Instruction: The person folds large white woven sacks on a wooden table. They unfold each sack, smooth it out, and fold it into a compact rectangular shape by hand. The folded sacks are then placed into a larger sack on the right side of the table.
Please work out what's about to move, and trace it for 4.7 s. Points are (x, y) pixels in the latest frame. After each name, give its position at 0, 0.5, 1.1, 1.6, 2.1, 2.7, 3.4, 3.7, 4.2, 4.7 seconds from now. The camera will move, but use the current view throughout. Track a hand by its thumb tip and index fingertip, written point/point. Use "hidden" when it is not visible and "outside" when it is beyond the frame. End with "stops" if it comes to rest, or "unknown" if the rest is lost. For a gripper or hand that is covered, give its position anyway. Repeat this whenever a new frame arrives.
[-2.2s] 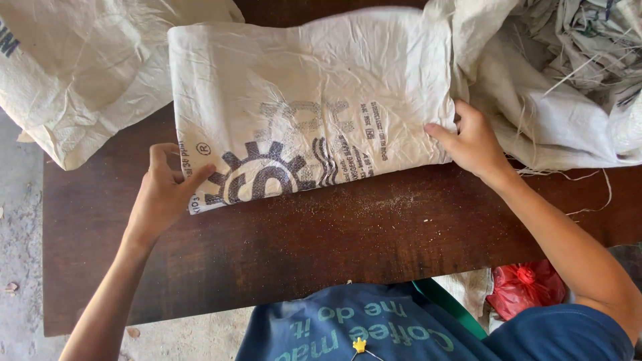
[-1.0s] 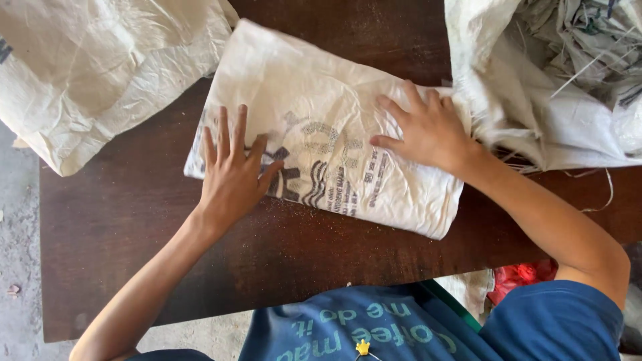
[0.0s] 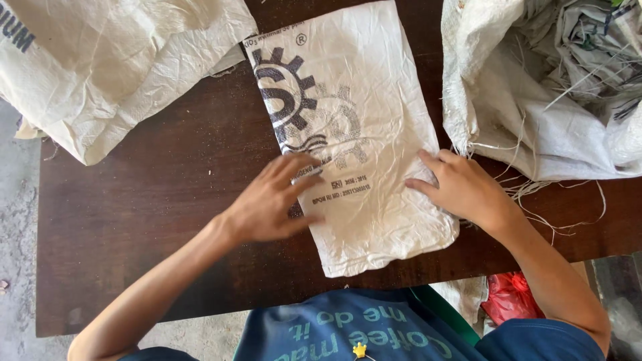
white woven sack with gear logo: (349, 138) (356, 106) (334, 95) (341, 87) (351, 91) (356, 94) (362, 98) (342, 107) (357, 111) (345, 134)
left hand: (323, 219)/(322, 180) (312, 227)/(331, 195) (287, 196)/(313, 181) (283, 186)/(310, 169) (295, 182)/(307, 155) (276, 190)/(318, 163) (320, 199)/(320, 176) (309, 186)/(311, 179) (325, 191)/(303, 155) (331, 214)/(317, 187)
right hand: (408, 187)/(420, 153) (399, 174)/(405, 140) (363, 208)/(350, 181) (376, 193)/(357, 183) (393, 181)/(368, 174) (383, 190)/(370, 170) (387, 170)/(373, 157) (374, 187)/(367, 165) (377, 198)/(375, 179) (374, 202)/(362, 180)

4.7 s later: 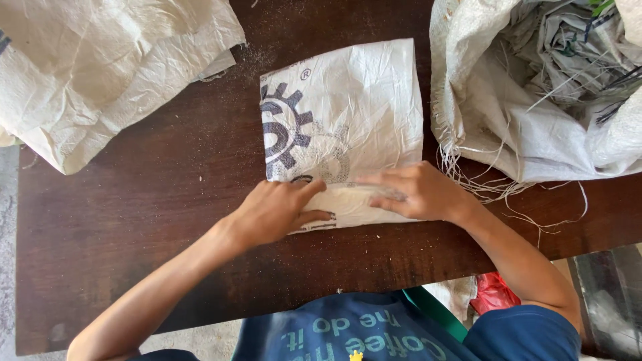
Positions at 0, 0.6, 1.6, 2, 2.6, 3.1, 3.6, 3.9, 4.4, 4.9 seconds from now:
white woven sack with gear logo: (343, 138) (346, 141) (351, 182) (342, 170) (344, 195) (336, 192) (338, 184) (344, 178) (562, 152) (558, 107)
left hand: (329, 217)/(315, 190) (335, 228)/(318, 179) (322, 241)/(341, 188) (317, 210)/(325, 170) (314, 232)/(342, 169) (313, 231)/(326, 160) (308, 200)/(342, 165) (309, 170)/(333, 150) (443, 147)/(472, 100) (453, 98)/(461, 90)
right hand: (372, 206)/(360, 183) (368, 229)/(362, 180) (371, 208)/(361, 183) (353, 233)/(355, 182) (365, 217)/(356, 180) (353, 228)/(346, 172) (360, 213)/(356, 157) (366, 213)/(369, 155) (559, 218)/(610, 176) (570, 152)/(570, 91)

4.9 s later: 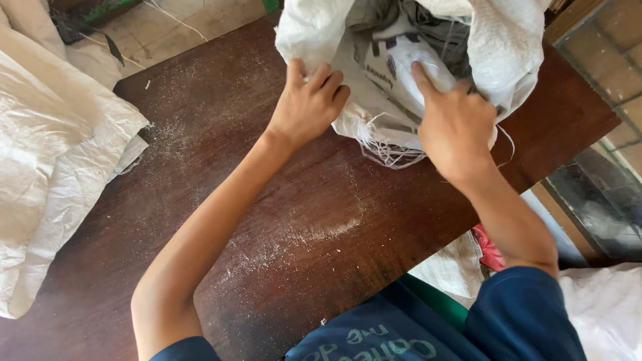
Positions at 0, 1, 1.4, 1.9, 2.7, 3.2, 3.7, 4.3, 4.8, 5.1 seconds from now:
white woven sack with gear logo: (413, 72) (355, 61) (345, 82) stops
white woven sack with blue lettering: (48, 155) (48, 155) (48, 155) (48, 155) outside outside outside (163, 159) (197, 146) (185, 169)
left hand: (334, 98)/(335, 89) (305, 144)/(354, 120) (292, 143)/(341, 116) (155, 178)/(149, 154) outside (80, 215)/(41, 195) (99, 227)/(87, 178) (241, 241)/(244, 213) (193, 244)/(206, 225) (188, 255)/(203, 241)
right hand: (440, 105)/(412, 57) (350, 120)/(360, 74) (367, 123)/(373, 84) (249, 209)/(223, 198) (265, 134)/(271, 93) (290, 125)/(302, 95) (276, 142)/(272, 113) (279, 180)/(268, 178) (316, 173)/(291, 169) (303, 198)/(293, 187)

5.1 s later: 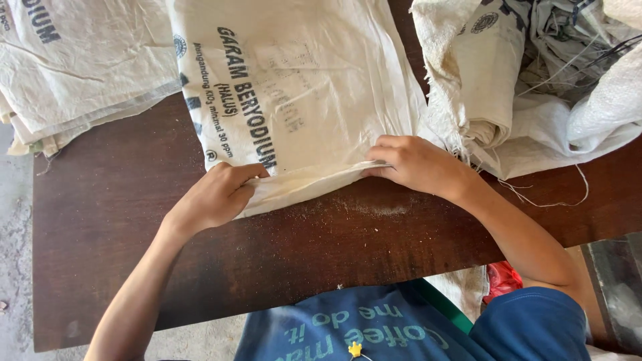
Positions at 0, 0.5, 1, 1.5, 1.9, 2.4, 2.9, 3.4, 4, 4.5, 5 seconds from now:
white woven sack with blue lettering: (299, 95) (304, 84) (301, 88) (295, 84) (303, 90) (309, 113) (298, 117) (283, 98) (289, 110) (290, 122) (311, 126)
left hand: (248, 182)/(264, 175) (247, 161)/(255, 146) (250, 181)/(253, 159) (180, 158)/(195, 123) (223, 134)/(208, 97) (192, 166)/(197, 140) (172, 133)/(179, 155) (183, 165)/(168, 123) (213, 143)/(152, 100) (270, 191)/(248, 145) (274, 191)/(272, 169)
right hand: (373, 173)/(367, 158) (369, 163)/(365, 150) (352, 175)/(350, 162) (332, 191)/(323, 174) (339, 200)/(335, 185) (368, 203)/(354, 194) (468, 92)/(382, 118) (386, 124)/(426, 55) (370, 148)/(356, 122) (344, 185)/(349, 147) (344, 255)/(315, 189)

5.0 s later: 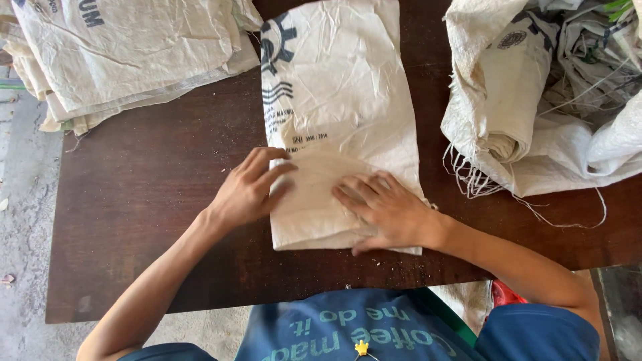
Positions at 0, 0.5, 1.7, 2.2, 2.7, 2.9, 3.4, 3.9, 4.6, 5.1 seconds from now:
white woven sack with blue lettering: (341, 128) (346, 111) (352, 117) (352, 118) (356, 109) (356, 109) (345, 111) (348, 120) (340, 128) (333, 143)
left hand: (294, 190)/(294, 168) (305, 234)/(323, 193) (318, 194)/(325, 176) (324, 185)/(323, 178) (308, 196)/(335, 177) (311, 193)/(332, 173) (326, 200)/(322, 178) (332, 212)/(332, 176) (321, 205)/(336, 175) (333, 225)/(324, 191)
right hand: (357, 260)/(334, 192) (362, 199)/(354, 187) (365, 204)/(356, 178) (373, 198)/(358, 184) (368, 197)/(366, 182) (365, 196)/(362, 181) (359, 203)/(361, 167) (356, 207)/(364, 170) (359, 207)/(360, 182) (354, 221)/(364, 183)

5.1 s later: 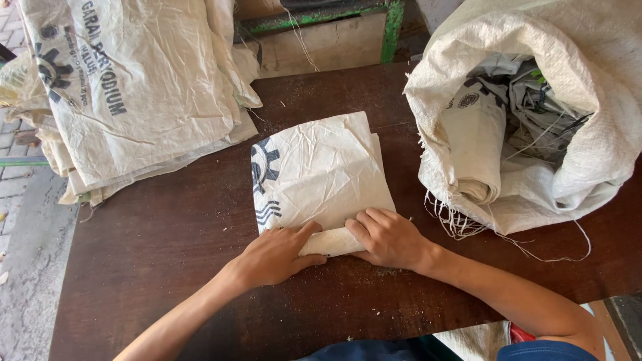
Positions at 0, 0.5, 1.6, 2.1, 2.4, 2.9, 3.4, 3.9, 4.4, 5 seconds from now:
white woven sack with blue lettering: (321, 187) (334, 191) (328, 217) (338, 223) (337, 230) (333, 223) (333, 227) (335, 225) (333, 221) (337, 225)
left hand: (326, 261)/(316, 230) (331, 258)/(326, 220) (320, 255)/(319, 228) (314, 250)/(326, 217) (311, 262)/(325, 226) (321, 258)/(315, 219) (318, 259)/(315, 205) (315, 253)/(317, 202) (326, 245)/(320, 198) (319, 251)/(326, 199)
right hand: (345, 257)/(352, 220) (352, 256)/(358, 234) (344, 260)/(342, 218) (351, 248)/(351, 225) (352, 269)/(353, 229) (345, 254)/(353, 208) (347, 254)/(347, 214) (345, 254)/(346, 201) (346, 242)/(343, 200) (355, 248)/(348, 200)

